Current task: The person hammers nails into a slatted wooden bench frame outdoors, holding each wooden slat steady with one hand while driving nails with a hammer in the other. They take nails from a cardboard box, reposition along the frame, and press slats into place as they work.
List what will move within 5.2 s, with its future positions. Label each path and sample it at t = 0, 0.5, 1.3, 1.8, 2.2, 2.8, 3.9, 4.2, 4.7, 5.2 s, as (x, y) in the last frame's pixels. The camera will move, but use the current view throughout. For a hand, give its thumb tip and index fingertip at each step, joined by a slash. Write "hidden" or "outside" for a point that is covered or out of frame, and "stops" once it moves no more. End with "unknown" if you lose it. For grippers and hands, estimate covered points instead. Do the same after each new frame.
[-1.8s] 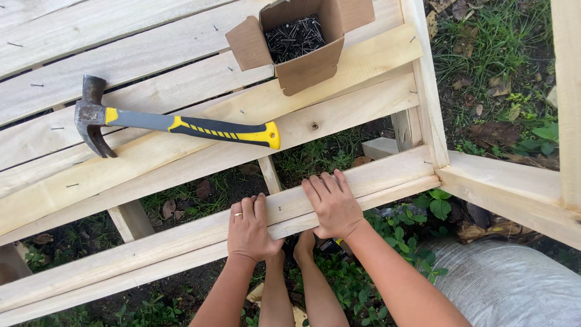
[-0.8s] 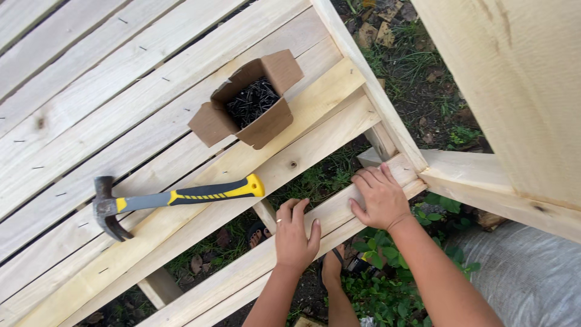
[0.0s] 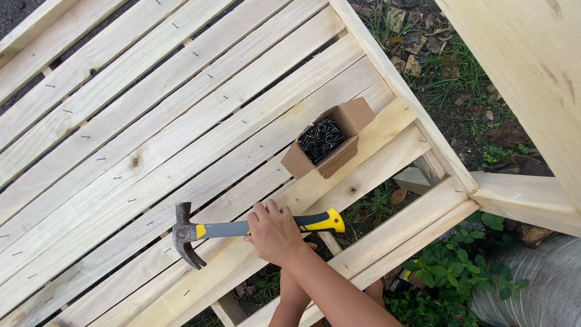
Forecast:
claw hammer with yellow, grey and black handle: (251, 228) (428, 201) (414, 298) (455, 301) (467, 262) (471, 262) (473, 272) (477, 280) (457, 250) (416, 269)
left hand: (320, 265)/(312, 250) (321, 155)/(324, 143) (334, 160)/(334, 158) (411, 246)/(393, 204) (412, 246)/(394, 205) (412, 245)/(395, 203) (414, 247)/(396, 205) (415, 245)/(396, 204) (423, 247)/(398, 203) (354, 286)/(322, 256)
right hand: (246, 239)/(256, 225) (390, 207)/(399, 215) (397, 301)/(393, 289) (435, 295)/(436, 294) (446, 255)/(450, 257) (453, 261)/(454, 261) (453, 261)/(451, 263) (458, 263)/(451, 266) (446, 245)/(441, 257) (401, 264)/(404, 265)

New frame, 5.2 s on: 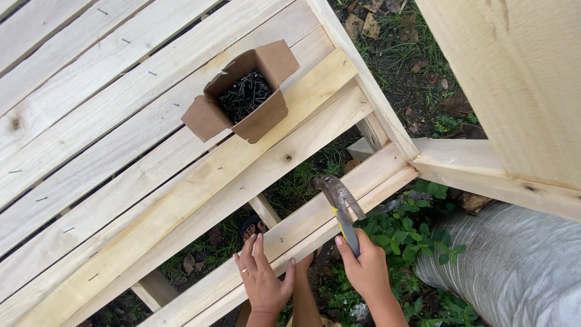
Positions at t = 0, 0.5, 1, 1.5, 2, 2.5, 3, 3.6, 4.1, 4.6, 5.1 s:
claw hammer with yellow, grey and black handle: (351, 241) (318, 207) (284, 170) (285, 165) (285, 165) (285, 165) (285, 165) (285, 165) (298, 179) (349, 304) outside
left hand: (293, 260)/(260, 231) (295, 250)/(255, 223) (296, 247)/(255, 215) (291, 244)/(258, 211) (291, 243)/(257, 208) (297, 241)/(255, 211) (270, 219)/(256, 206) (268, 219)/(258, 208) (269, 226)/(258, 214) (267, 233)/(253, 217) (240, 249)/(236, 240)
right hand: (339, 235)/(344, 237) (306, 209)/(307, 194) (271, 207)/(265, 180) (303, 229)/(274, 198) (302, 229)/(274, 198) (295, 246)/(280, 192) (283, 205)/(276, 192) (274, 198)/(265, 190) (266, 188)/(270, 171) (363, 294)/(352, 281) outside

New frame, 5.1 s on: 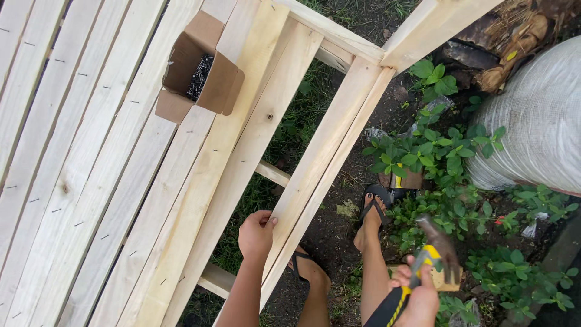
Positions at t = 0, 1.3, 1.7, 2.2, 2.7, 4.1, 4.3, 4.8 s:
claw hammer with yellow, grey and black handle: (413, 277) (348, 267) (383, 282) (382, 256) (357, 130) (315, 91) (299, 68) (307, 70)
left hand: (275, 219)/(269, 214) (260, 236)/(263, 219) (261, 235)/(263, 217) (303, 229)/(270, 211) (315, 195)/(271, 187) (313, 200)/(273, 185) stops
right hand: (432, 259)/(411, 253) (359, 246)/(351, 249) (399, 259)/(387, 259) (377, 240)/(371, 248) (319, 145)/(334, 133) (288, 129)/(299, 115) (271, 115)/(286, 100) (275, 116)/(292, 103)

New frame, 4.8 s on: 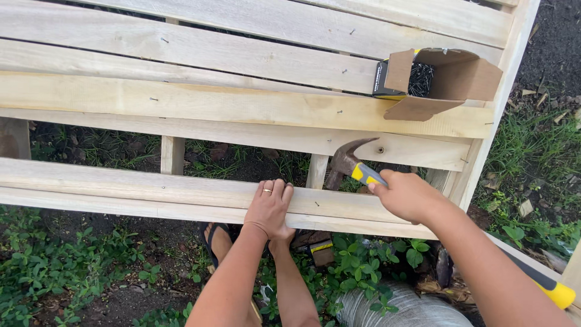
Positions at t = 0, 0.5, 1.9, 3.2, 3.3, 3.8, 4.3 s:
claw hammer with yellow, grey and black handle: (425, 211) (407, 219) (389, 201) (391, 174) stops
left hand: (291, 228)/(288, 186) (292, 225)/(287, 182) (306, 203)/(306, 178) (296, 188)/(293, 169) stops
right hand: (369, 185)/(381, 191) (358, 194)/(370, 196) (363, 190)/(377, 194) (368, 168)/(380, 171) (364, 170)/(377, 175) (362, 173)/(377, 177) (361, 172)/(373, 177)

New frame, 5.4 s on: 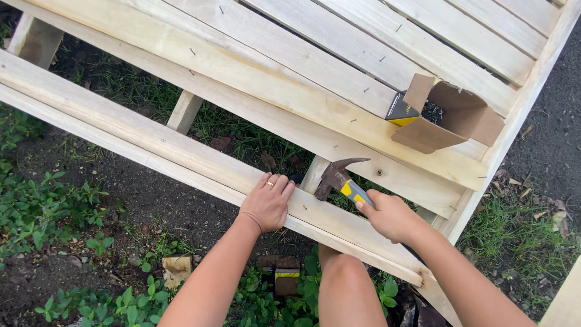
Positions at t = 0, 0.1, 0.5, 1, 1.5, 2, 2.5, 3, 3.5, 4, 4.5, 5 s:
claw hammer with yellow, grey and black handle: (383, 218) (403, 204) (376, 227) (393, 254) (361, 252) (328, 248) (338, 249) (317, 244) (340, 243) (340, 261) (360, 274) (306, 315)
left hand: (285, 204)/(290, 181) (286, 203)/(290, 182) (285, 201)/(291, 180) (285, 201)/(290, 180) (285, 202)/(291, 181) (285, 202)/(290, 180) (284, 204)/(289, 182) (283, 204)/(289, 179) (266, 173)/(265, 159) (270, 168)/(266, 167) (267, 171)/(264, 156) (174, 253)/(170, 237)
right hand: (363, 198)/(374, 206) (372, 189)/(381, 198) (361, 224)/(374, 223) (379, 257)/(383, 247) (346, 251)/(351, 244) (323, 256)/(327, 244) (321, 242)/(324, 235) (311, 247)/(320, 258) (320, 235)/(327, 248) (327, 252)/(330, 270) (345, 281)/(355, 274) outside/(282, 307)

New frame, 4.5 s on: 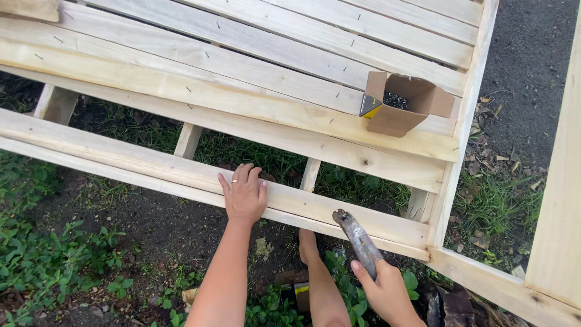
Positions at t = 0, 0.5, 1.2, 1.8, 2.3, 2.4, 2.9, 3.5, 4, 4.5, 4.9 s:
claw hammer with yellow, grey and black handle: (368, 259) (326, 307) (349, 283) outside (325, 303) (335, 285) (349, 159) (322, 161) (306, 65) (310, 60) (310, 60)
long yellowish wooden slat: (231, 102) (231, 102) (231, 102) (231, 102) (231, 102) (231, 102) (231, 102) (231, 102) (187, 64) (199, 67) (249, 135)
left hand: (266, 179)/(261, 167) (193, 271)/(187, 256) (226, 244)/(221, 229) (236, 238)/(230, 222) (232, 228)/(228, 212) (225, 216)/(218, 198) (272, 184)/(271, 168) (291, 156)/(288, 142) (240, 144)/(248, 118) (230, 147)/(244, 133) (209, 187)/(233, 169)
right hand: (355, 267)/(363, 261) outside/(302, 308) (311, 271)/(327, 265) (287, 285)/(300, 271) (280, 320)/(295, 300) (289, 298)/(305, 280) (331, 149)/(340, 141) (303, 140)/(314, 139) (280, 40)/(294, 38) (285, 163)/(294, 123) (272, 196)/(277, 156)

